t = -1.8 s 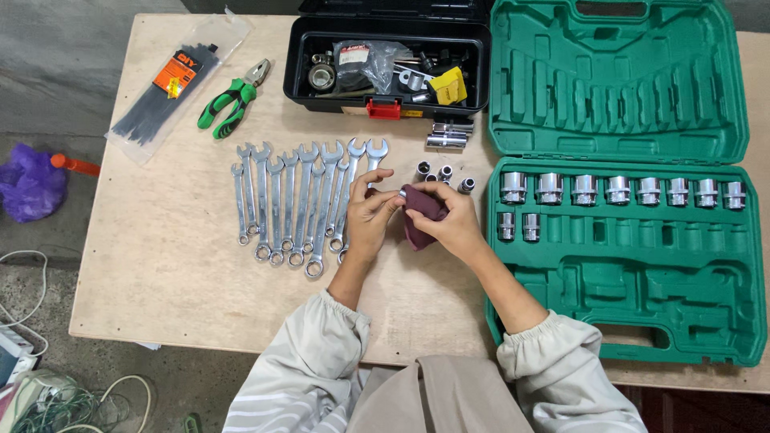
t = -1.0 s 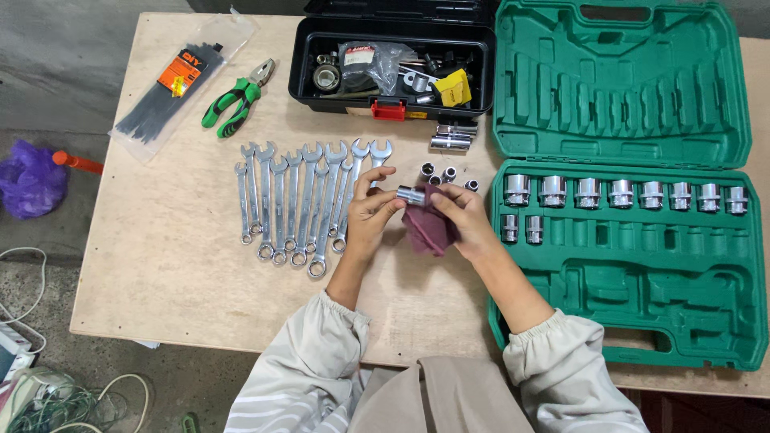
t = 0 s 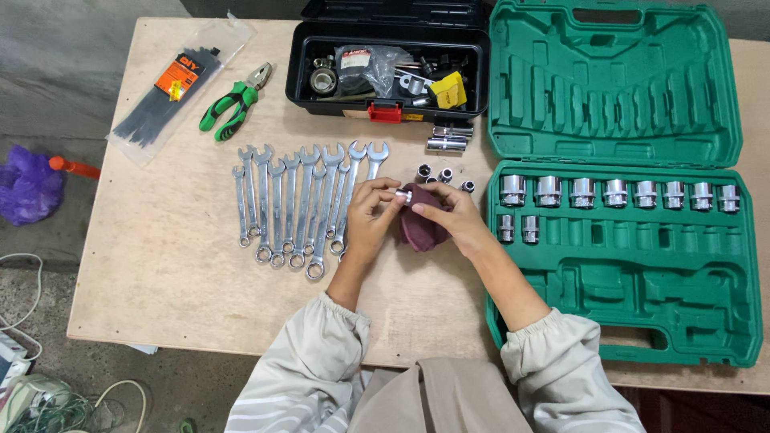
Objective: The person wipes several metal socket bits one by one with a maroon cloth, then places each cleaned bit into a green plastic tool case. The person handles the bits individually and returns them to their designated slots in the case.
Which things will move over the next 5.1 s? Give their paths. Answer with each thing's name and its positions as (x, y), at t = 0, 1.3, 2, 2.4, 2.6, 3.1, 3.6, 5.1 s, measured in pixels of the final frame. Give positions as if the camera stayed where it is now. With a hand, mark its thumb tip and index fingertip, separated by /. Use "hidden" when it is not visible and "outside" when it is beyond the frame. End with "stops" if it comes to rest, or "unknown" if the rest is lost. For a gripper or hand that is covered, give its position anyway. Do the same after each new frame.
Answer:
maroon cloth: (422, 220) (430, 224) (421, 221) (415, 202) (423, 217) (417, 228) (416, 219) (403, 248)
left hand: (403, 199)/(401, 197) (409, 208)/(406, 201) (402, 200)/(397, 198) (401, 205)/(397, 205) (404, 210)/(400, 204) (408, 213)/(406, 204) (407, 210)/(406, 204) (382, 201)/(389, 199)
right hand: (418, 209)/(415, 192) (434, 195)/(414, 187) (412, 218)/(413, 196) (415, 221)/(410, 201) (411, 224)/(417, 197) (417, 212)/(414, 198) (412, 215)/(414, 192) (402, 237)/(411, 219)

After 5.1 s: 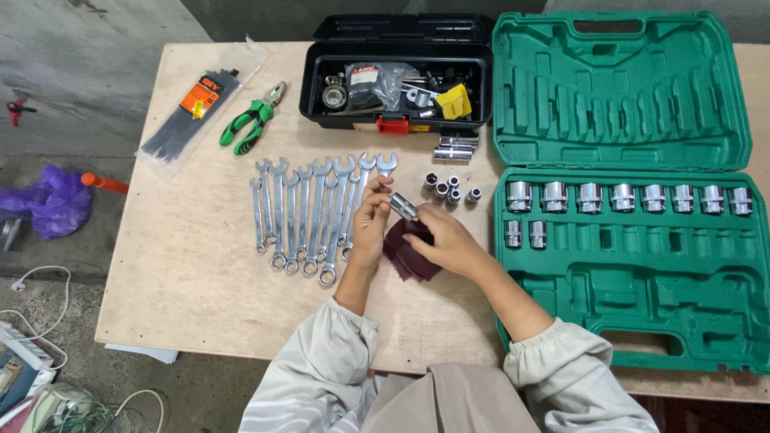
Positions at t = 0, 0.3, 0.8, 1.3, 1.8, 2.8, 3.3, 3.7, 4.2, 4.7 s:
maroon cloth: (410, 251) (436, 241) stops
chrome socket bit: (404, 207) (411, 215) (464, 221) (572, 231) (577, 228) (581, 226) (577, 226) (575, 233) stops
left hand: (388, 205)/(395, 204) (398, 211)/(404, 211) (447, 216)/(452, 200) (560, 251)/(574, 210) (567, 246)/(576, 212) (566, 244)/(576, 209) (563, 243)/(574, 210) (552, 243)/(563, 199) (453, 206)/(439, 165) (445, 206)/(432, 163)
right hand: (409, 241)/(418, 223) (425, 226)/(419, 208) (474, 239)/(479, 226) (570, 250)/(579, 227) (574, 244)/(582, 210) (574, 247)/(588, 206) (570, 246)/(581, 212) (570, 246)/(586, 205) (496, 217)/(502, 170) (455, 209)/(455, 178)

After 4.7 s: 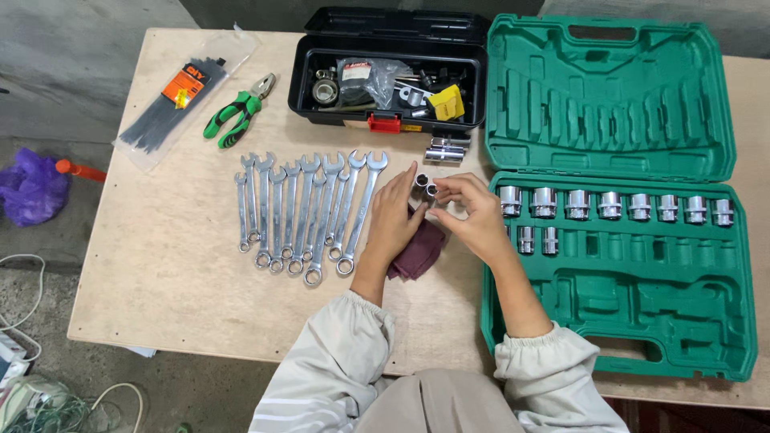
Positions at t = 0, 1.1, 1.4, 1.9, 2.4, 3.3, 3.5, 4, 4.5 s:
maroon cloth: (417, 250) (417, 250) (417, 250) (417, 250) (417, 250) (404, 226) (424, 214) (462, 194) (452, 208)
chrome socket bit: (421, 183) (418, 193) (419, 187) (415, 192) (415, 199) (369, 179) (356, 176) (417, 206) (416, 204)
left hand: (426, 207)/(413, 163) (415, 201)/(411, 172) (419, 198)/(406, 171) (412, 202)/(409, 176) (410, 216)/(411, 183) (370, 195)/(362, 168) (360, 187)/(342, 168) (420, 220)/(408, 197) (425, 217)/(407, 187)
right hand: (434, 212)/(435, 181) (440, 205)/(441, 183) (441, 205)/(436, 184) (431, 211)/(433, 179) (427, 215)/(423, 188) (399, 250)/(401, 233) (445, 200)/(430, 182) (485, 187)/(471, 171) (457, 207)/(458, 194)

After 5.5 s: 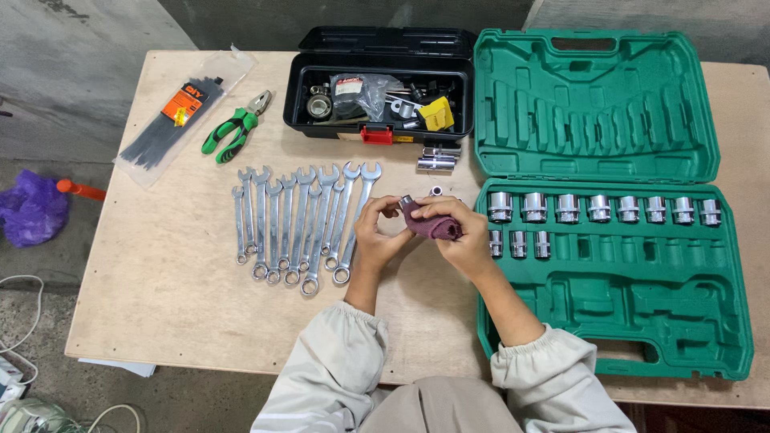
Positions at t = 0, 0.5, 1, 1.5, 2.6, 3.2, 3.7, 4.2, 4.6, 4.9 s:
maroon cloth: (431, 223) (430, 222) (423, 219) (422, 216) (425, 212) (433, 220) (442, 228) (443, 219) stops
left hand: (416, 225)/(396, 199) (416, 226)/(402, 195) (413, 215)/(395, 189) (408, 211)/(395, 183) (409, 209)/(396, 183) (419, 222)/(404, 192) (424, 224)/(410, 194) (426, 221)/(411, 191) stops

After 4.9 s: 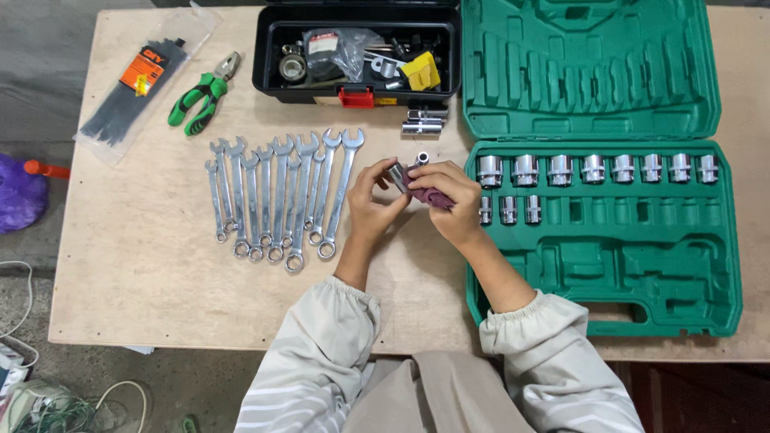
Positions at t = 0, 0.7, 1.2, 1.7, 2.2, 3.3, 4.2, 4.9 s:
chrome socket bit: (401, 178) (399, 172) (391, 165) (392, 170) (401, 179) (396, 173) (401, 179) (395, 174)

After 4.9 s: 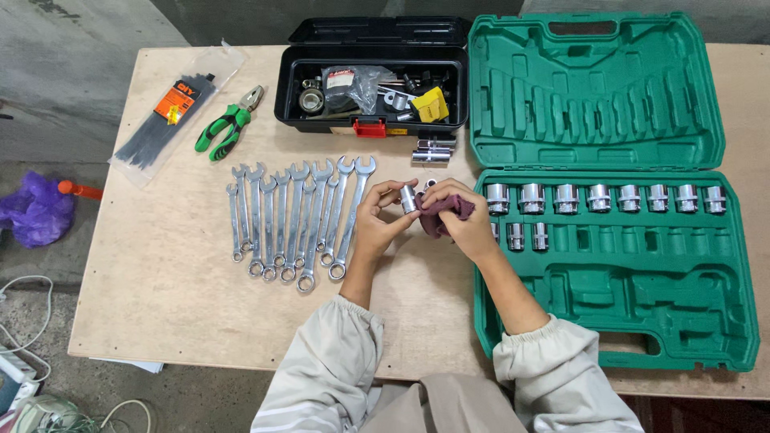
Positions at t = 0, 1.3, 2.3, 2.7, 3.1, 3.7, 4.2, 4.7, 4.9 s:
chrome socket bit: (408, 198) (411, 203) (412, 209) (415, 213) (414, 210) (400, 198) stops
right hand: (439, 210)/(429, 207) (442, 216)/(425, 205) (439, 212)/(421, 201) (443, 212)/(423, 199) (442, 207)/(425, 179) (432, 218)/(418, 186) (437, 211)/(424, 172) (434, 213)/(420, 180) (435, 211)/(421, 179)

